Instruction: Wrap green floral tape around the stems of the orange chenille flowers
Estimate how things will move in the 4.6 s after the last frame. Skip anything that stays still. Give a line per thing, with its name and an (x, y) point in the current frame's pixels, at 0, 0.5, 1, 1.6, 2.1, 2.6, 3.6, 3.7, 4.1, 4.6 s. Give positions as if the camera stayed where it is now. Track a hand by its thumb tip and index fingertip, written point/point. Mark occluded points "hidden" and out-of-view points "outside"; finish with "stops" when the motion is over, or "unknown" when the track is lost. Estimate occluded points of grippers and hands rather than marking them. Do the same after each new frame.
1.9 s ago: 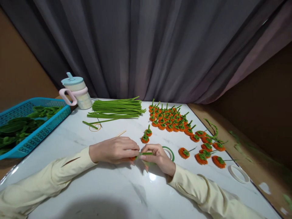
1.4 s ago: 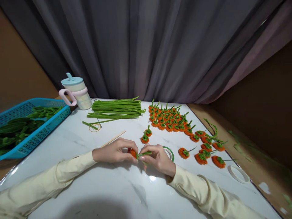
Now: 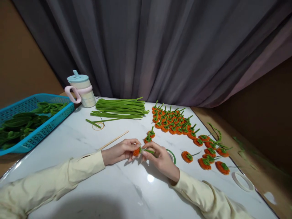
orange chenille flower with green stem: (137, 152) (137, 153) (135, 156) (136, 159) (136, 153) (133, 156) (131, 167) (131, 167) (132, 161) (132, 155)
left hand: (142, 146)/(140, 149) (144, 148)/(140, 150) (141, 148)/(139, 151) (139, 152)/(139, 155) (140, 154)/(142, 153) (137, 155)/(133, 160) (137, 167)/(138, 167) (138, 168)/(138, 167) (137, 158)/(136, 161) (138, 152)/(134, 158)
right hand: (142, 152)/(143, 151) (143, 151)/(144, 153) (149, 154)/(142, 154) (151, 156)/(145, 157) (146, 151)/(145, 156) (141, 156)/(142, 161) (149, 164)/(139, 162) (149, 164)/(139, 162) (140, 158)/(141, 158) (140, 155)/(141, 159)

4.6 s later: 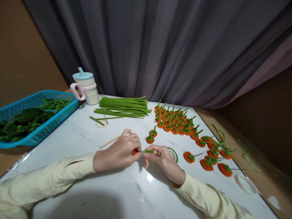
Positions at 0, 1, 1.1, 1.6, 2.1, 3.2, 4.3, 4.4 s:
orange chenille flower with green stem: (135, 153) (134, 167) (133, 167) (135, 165) (137, 163) (136, 158) (137, 154) (137, 155)
left hand: (141, 150)/(137, 156) (143, 166)/(137, 165) (140, 164)/(136, 167) (138, 160)/(135, 165) (139, 161)/(134, 169) (140, 157)/(137, 164) (141, 154)/(139, 159) (142, 156)/(139, 161)
right hand: (143, 153)/(144, 158) (148, 159)/(144, 163) (148, 160)/(142, 162) (146, 160)/(143, 165) (146, 162)/(142, 164) (145, 161)/(142, 163) (144, 156)/(144, 158) (143, 156)/(145, 161)

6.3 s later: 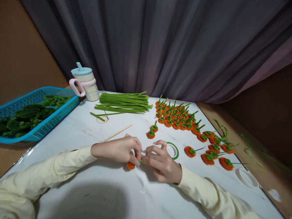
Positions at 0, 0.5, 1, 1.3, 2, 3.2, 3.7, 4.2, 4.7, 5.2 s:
orange chenille flower with green stem: (131, 165) (140, 158) (137, 158) (136, 157) (136, 155) hidden hidden hidden hidden hidden
left hand: (138, 163)/(137, 164) (144, 155)/(141, 158) (134, 155)/(134, 163) (133, 156)/(134, 164) (139, 154)/(135, 161) (134, 155)/(132, 161) (137, 151)/(136, 158) (139, 152)/(134, 157) (138, 154)/(133, 158) (139, 151)/(136, 157)
right hand: (150, 160)/(142, 162) (143, 156)/(145, 164) (145, 156)/(142, 158) (149, 157)/(141, 159) (143, 154)/(141, 155) (148, 159)/(141, 158) (149, 154)/(141, 153) stops

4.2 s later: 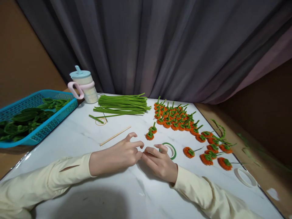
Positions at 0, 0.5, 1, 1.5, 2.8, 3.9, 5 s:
left hand: (138, 154)/(133, 159) (137, 156)/(132, 160) (138, 153)/(135, 159) (136, 149)/(134, 155) (135, 149)/(135, 155) (138, 154)/(133, 159) (138, 145)/(145, 143)
right hand: (148, 157)/(140, 155) (147, 156)/(140, 154) (148, 158)/(139, 156) (147, 154)/(141, 154) (146, 152)/(141, 153) (147, 152)/(140, 152) (146, 148)/(147, 149)

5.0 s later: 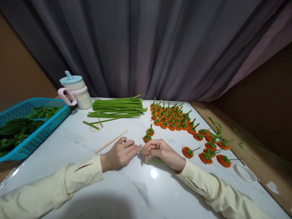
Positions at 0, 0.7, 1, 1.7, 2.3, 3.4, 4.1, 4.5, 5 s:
orange chenille flower with green stem: (130, 153) (131, 157) (127, 162) (128, 156) (128, 156) (129, 159) (128, 162) (129, 161) (128, 159)
left hand: (135, 150)/(143, 148) (138, 153)/(138, 160) (141, 150)/(139, 158) (139, 152)/(140, 156) (138, 151)/(137, 158) (136, 154)/(136, 159) (140, 156)/(133, 170) (139, 159)/(134, 164) (134, 153)/(135, 160)
right hand: (142, 153)/(144, 154) (143, 155)/(142, 158) (144, 155)/(142, 157) (143, 154)/(142, 156) (141, 154)/(142, 156) (139, 159)/(141, 163) (140, 162)/(140, 165) (140, 161)/(141, 164) (140, 159)/(140, 163)

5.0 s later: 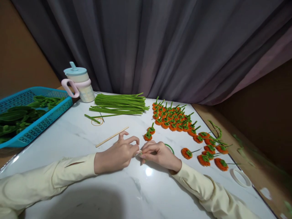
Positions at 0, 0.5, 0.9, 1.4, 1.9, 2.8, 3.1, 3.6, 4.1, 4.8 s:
orange chenille flower with green stem: (129, 155) (128, 154) hidden hidden hidden hidden hidden hidden (122, 171) (116, 176)
left hand: (135, 150)/(135, 156) (132, 149)/(135, 153) (135, 149)/(134, 154) (139, 152)/(138, 155) (136, 150)/(137, 155) (143, 155)/(139, 159) (142, 154)/(137, 166) (147, 160)/(141, 168) (149, 163)/(139, 168) (147, 179)/(135, 182)
right hand: (141, 156)/(140, 159) (139, 155)/(140, 158) (140, 155)/(143, 164) (141, 152)/(142, 161) (141, 153)/(141, 158) (140, 155)/(146, 161) (140, 158)/(144, 162) (141, 161)/(143, 165) (143, 169)/(144, 170) (141, 184)/(146, 187)

